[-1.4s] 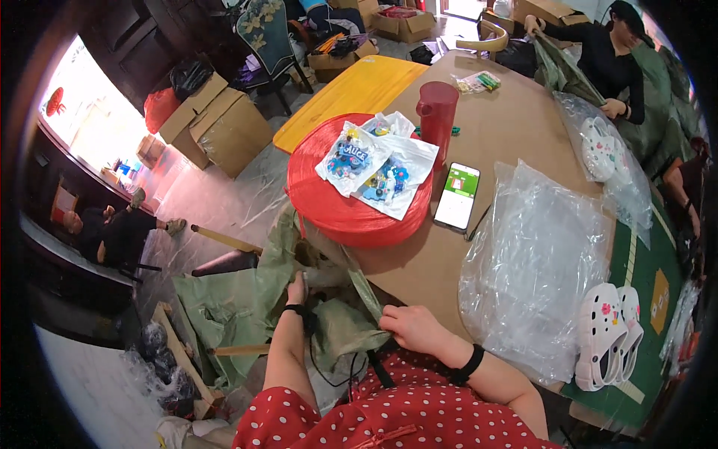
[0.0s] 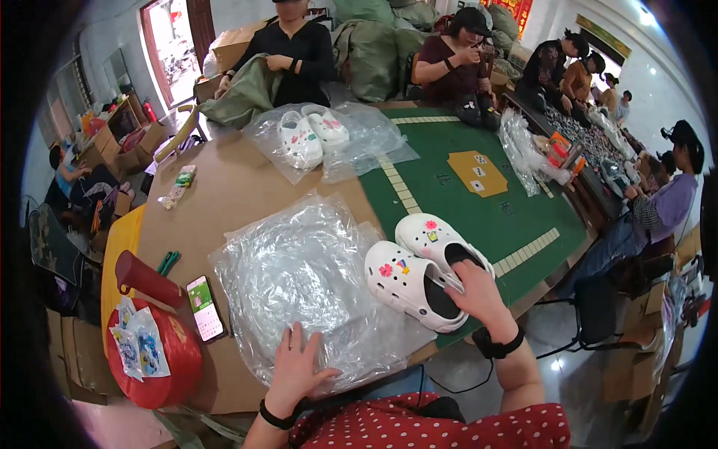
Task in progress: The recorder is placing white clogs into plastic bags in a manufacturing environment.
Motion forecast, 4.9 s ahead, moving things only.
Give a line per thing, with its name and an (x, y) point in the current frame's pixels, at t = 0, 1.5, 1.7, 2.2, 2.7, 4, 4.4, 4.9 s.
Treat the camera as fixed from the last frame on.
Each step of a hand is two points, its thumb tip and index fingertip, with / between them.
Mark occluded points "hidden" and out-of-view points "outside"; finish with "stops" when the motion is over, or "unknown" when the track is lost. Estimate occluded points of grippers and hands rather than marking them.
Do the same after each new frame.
pair of white clogs with colorful charms: (426, 273) (459, 260) (461, 262) (465, 269) (465, 269) (455, 263) (456, 263) (461, 273)
translucent plastic slipper bag: (320, 294) (320, 294) (320, 294) (344, 310) (482, 154) (548, 236) stops
left hand: (335, 373)/(315, 337) (324, 361)/(308, 307) (319, 355)/(308, 311) (281, 327)/(276, 321) (299, 344)/(295, 337) (307, 355)/(306, 345) (304, 355)/(302, 344) (308, 360)/(303, 346)
right hand: (446, 294)/(456, 270) (466, 276)/(477, 267) (472, 271)/(488, 263) (408, 353)/(409, 343) (576, 221)/(573, 206) (465, 262)/(485, 254) (464, 268)/(490, 259) (502, 256)/(517, 253)

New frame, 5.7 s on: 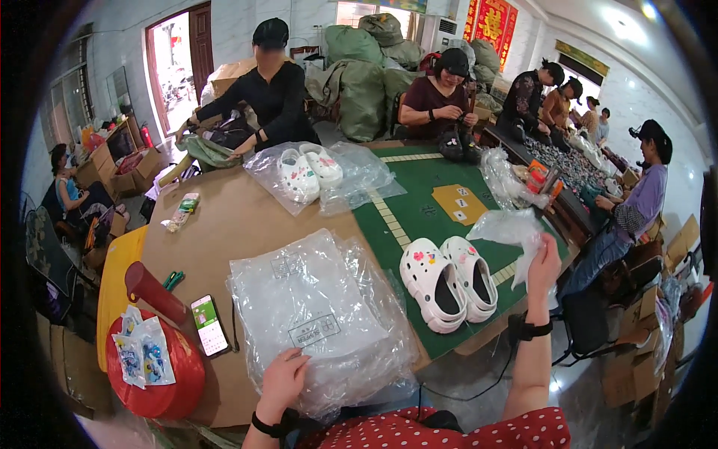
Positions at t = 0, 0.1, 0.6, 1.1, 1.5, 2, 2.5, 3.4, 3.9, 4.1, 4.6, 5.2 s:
translucent plastic slipper bag: (510, 232) (508, 233) (309, 261) (351, 371) (351, 371) (351, 371) (351, 371) (351, 371) (351, 371) (351, 371) (351, 371) hidden
translucent plastic slipper bag: (306, 301) (305, 301) (214, 279) (188, 237) (328, 254) (282, 266) (302, 289) (305, 294) (311, 294) (310, 291) (306, 292) (299, 293)
left hand: (307, 367)/(307, 358) (302, 361)/(303, 353) (192, 333)/(190, 323) (213, 333)/(214, 311) (311, 344)/(321, 338) (298, 340)/(302, 333) (312, 349)/(313, 343) (309, 371)/(309, 364) (319, 369)/(315, 366) (315, 368)/(312, 365) (314, 370)/(316, 363) (316, 374)/(314, 348)
right hand: (540, 249)/(538, 239) (534, 239)/(528, 225) (435, 264)/(425, 276) (384, 255)/(367, 230) (396, 287)/(407, 259) (363, 310)/(359, 288) (386, 334)/(393, 306) (455, 287)/(465, 282) unknown

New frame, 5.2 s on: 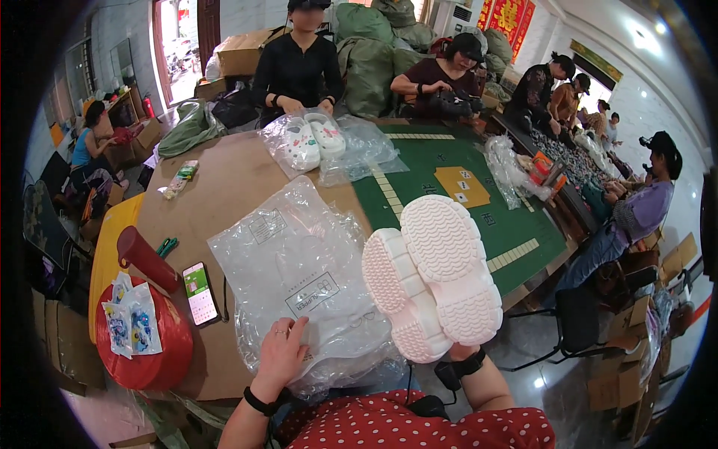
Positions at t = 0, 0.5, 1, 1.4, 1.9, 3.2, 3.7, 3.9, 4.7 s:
pair of white clogs with colorful charms: hidden hidden hidden (338, 357) (322, 385) (306, 356) (284, 334) (284, 330) (305, 319)
translucent plastic slipper bag: (294, 264) (295, 264) (291, 265) (294, 256) (294, 260) (285, 253) (280, 254) (283, 251) (299, 251)
left hand: (306, 348)/(305, 322) (306, 348)/(302, 317) (305, 350)/(302, 316) (302, 333)/(300, 320) (301, 324)/(300, 311) (263, 315)/(260, 311) (261, 323)/(258, 318) (268, 328)/(264, 321) (267, 338)/(257, 322)

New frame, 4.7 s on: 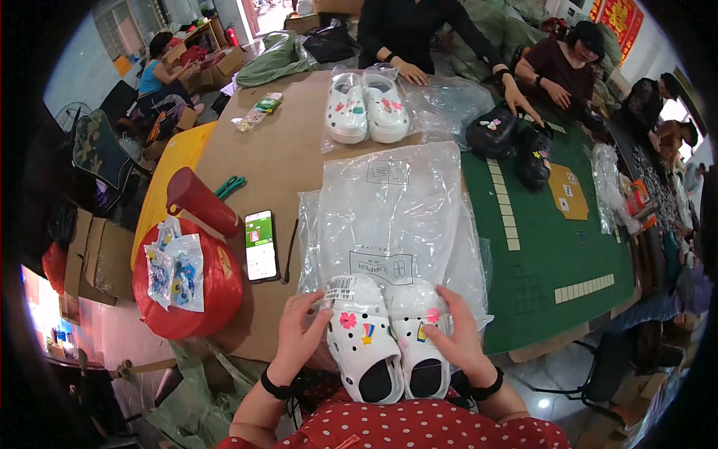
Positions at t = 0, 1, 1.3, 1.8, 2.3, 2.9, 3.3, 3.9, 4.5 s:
pair of white clogs with colorful charms: (388, 337) (368, 346) (373, 358) (378, 355) (377, 350) (379, 350) (381, 348) (384, 347) (383, 339)
translucent plastic slipper bag: (388, 224) (387, 241) (392, 247) (387, 241) (380, 239) (377, 237) (385, 233) (374, 238) (381, 230)
left hand: (326, 313)/(320, 293) (310, 315)/(301, 300) (315, 343)/(314, 307) (324, 337)/(317, 306) (321, 333)/(314, 315) (336, 358)/(322, 314) (340, 355)/(328, 312) (341, 349)/(327, 316) (326, 331)/(323, 304)
right hand: (426, 329)/(442, 291) (421, 328)/(433, 312) (417, 336)/(428, 317) (354, 348)/(356, 321) (363, 344)/(354, 329) (380, 337)/(371, 317) (376, 329)/(376, 317) (362, 362)/(354, 350) (454, 331)/(453, 311)

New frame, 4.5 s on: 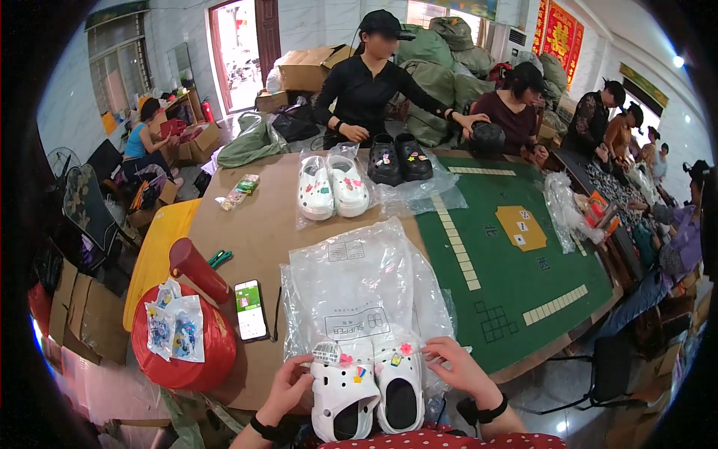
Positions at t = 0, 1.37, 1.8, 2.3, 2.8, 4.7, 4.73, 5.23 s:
translucent plastic slipper bag: (352, 290) (373, 299) (373, 290) (371, 290) (377, 294) (385, 289) (386, 289) (415, 275)
left hand: (314, 380)/(309, 358) (311, 395)/(305, 373) (319, 385)/(314, 367) (320, 378)/(316, 367) (320, 371)/(323, 366) (318, 370)/(320, 357) (319, 370)/(322, 357) (324, 364)/(331, 349)
right hand: (429, 365)/(426, 349) (425, 377)/(423, 373) (410, 368)/(407, 355) (402, 367)/(402, 359) (404, 369)/(401, 359) (408, 377)/(412, 359) (410, 375)/(415, 357) (416, 373)/(422, 361)

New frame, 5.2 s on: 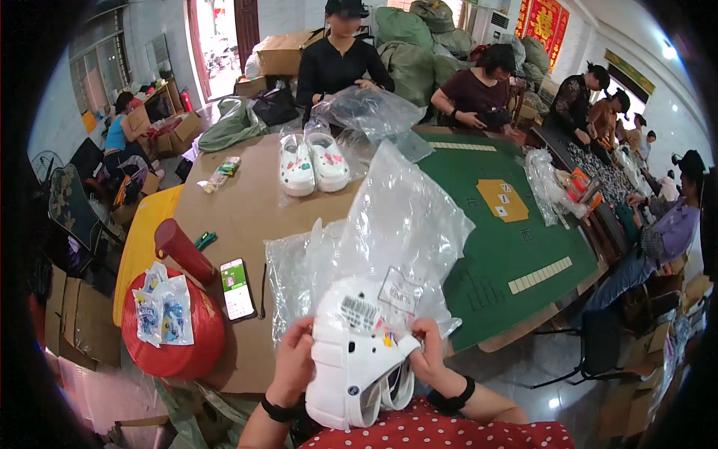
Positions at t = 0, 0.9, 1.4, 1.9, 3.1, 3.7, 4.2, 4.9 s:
pair of white clogs with colorful charms: (359, 354) (364, 343) (360, 341) (361, 340) (361, 338) (364, 339) (362, 343) (332, 336)
translucent plastic slipper bag: (398, 241) (355, 245) (352, 241) (357, 239) (335, 245) (336, 244) (338, 246) (317, 246)
left hand: (313, 336)/(319, 321) (328, 321)/(327, 304) (329, 310)/(329, 302) (338, 311)/(337, 301) (357, 342)/(338, 314) (376, 354)/(345, 320) (374, 365)/(340, 351) (287, 350)/(311, 310)
right hand: (405, 342)/(411, 329) (408, 316)/(400, 298) (377, 331)/(384, 301) (360, 342)/(378, 281) (394, 317)/(392, 305) (394, 318)/(395, 308) (393, 356)/(392, 345) (383, 347)/(383, 311)

